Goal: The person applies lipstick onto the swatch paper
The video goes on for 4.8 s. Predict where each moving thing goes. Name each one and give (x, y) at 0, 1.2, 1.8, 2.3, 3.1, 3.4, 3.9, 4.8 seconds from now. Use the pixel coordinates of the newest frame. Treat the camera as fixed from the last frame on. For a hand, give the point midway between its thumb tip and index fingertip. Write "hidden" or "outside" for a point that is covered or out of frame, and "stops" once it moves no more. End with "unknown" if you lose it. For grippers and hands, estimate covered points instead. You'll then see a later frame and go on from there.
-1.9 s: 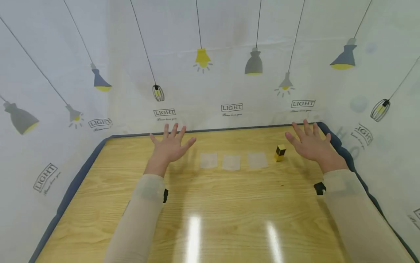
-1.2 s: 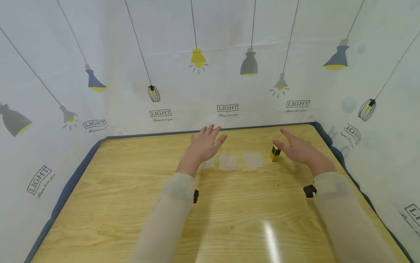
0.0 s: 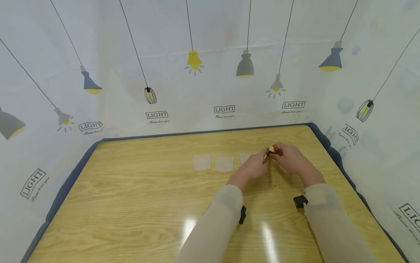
gold lipstick tube: (269, 155) (255, 149) (237, 166) (229, 171) (229, 170) (229, 170) (234, 176) (232, 175)
black and gold lipstick cap: (272, 150) (243, 146) (223, 166) (214, 171) (213, 171) (215, 170) (218, 175) (214, 175)
left hand: (266, 152) (239, 139) (230, 164) (224, 171) (223, 170) (223, 170) (226, 176) (223, 176)
right hand: (268, 151) (246, 148) (231, 164) (222, 172) (221, 170) (222, 171) (223, 180) (223, 177)

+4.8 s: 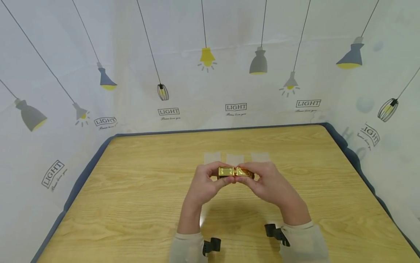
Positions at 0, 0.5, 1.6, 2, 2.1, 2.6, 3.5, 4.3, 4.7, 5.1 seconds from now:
gold lipstick tube: (244, 172) (243, 172) (247, 164) stops
black and gold lipstick cap: (226, 172) (220, 170) (192, 161) (190, 161) (190, 162) (189, 164) (185, 163) (179, 159) (181, 160) (183, 162)
left hand: (234, 173) (229, 171) (196, 158) (194, 160) (193, 161) (191, 161) (188, 162) (181, 157) (182, 158) (179, 154)
right hand: (235, 175) (237, 175) (243, 165) (244, 163) stops

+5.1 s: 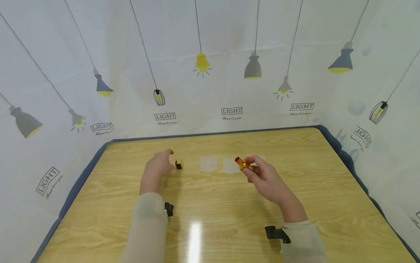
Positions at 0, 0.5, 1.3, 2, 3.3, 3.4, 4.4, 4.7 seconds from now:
gold lipstick tube: (245, 165) (235, 168) (231, 172) (231, 170) (233, 171) (233, 171) (234, 176) (236, 178)
left hand: (175, 158) (212, 155) (229, 163) (228, 162) (232, 160) (232, 160) (236, 164) (236, 165)
right hand: (241, 165) (234, 168) (228, 170) (226, 173) (229, 171) (228, 171) (233, 172) (233, 172)

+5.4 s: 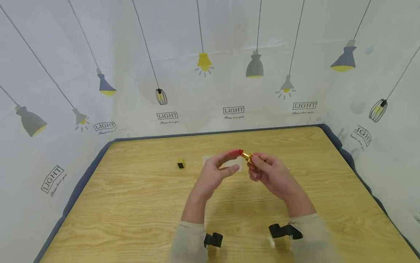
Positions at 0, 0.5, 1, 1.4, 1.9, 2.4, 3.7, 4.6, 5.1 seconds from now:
gold lipstick tube: (249, 159) (270, 142) (263, 151) (261, 153) (258, 157) (256, 158) (268, 144) (242, 149) (232, 159)
left hand: (239, 156) (247, 158) (251, 158) (251, 161) (252, 162) (252, 163) (251, 159) (229, 160) (227, 162)
right hand: (250, 158) (266, 140) (260, 148) (258, 152) (257, 156) (255, 157) (266, 145) (241, 149) (232, 157)

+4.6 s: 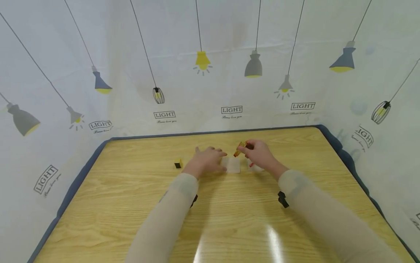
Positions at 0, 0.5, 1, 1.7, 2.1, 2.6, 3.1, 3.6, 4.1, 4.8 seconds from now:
gold lipstick tube: (240, 149) (229, 159) (228, 160) (240, 153) (241, 152) (243, 148) (242, 142) (232, 143) (219, 149) (212, 157)
right hand: (239, 149) (229, 157) (227, 161) (238, 153) (240, 151) (242, 147) (241, 142) (231, 144) (219, 150) (213, 157)

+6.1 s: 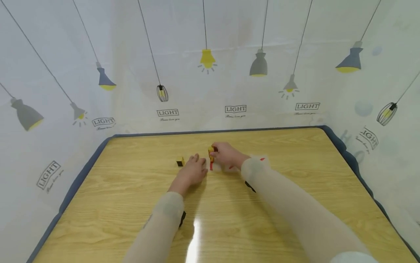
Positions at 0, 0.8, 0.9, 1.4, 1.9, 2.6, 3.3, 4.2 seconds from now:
gold lipstick tube: (211, 153) (218, 145) (219, 141) (229, 142) (238, 149) (240, 170) stops
left hand: (207, 162) (207, 161) (207, 161) (207, 160) (212, 150) (225, 157) (238, 161) (237, 160)
right hand: (211, 153) (218, 141) (219, 139) (229, 140) (240, 149) (238, 171) (235, 170) (233, 172)

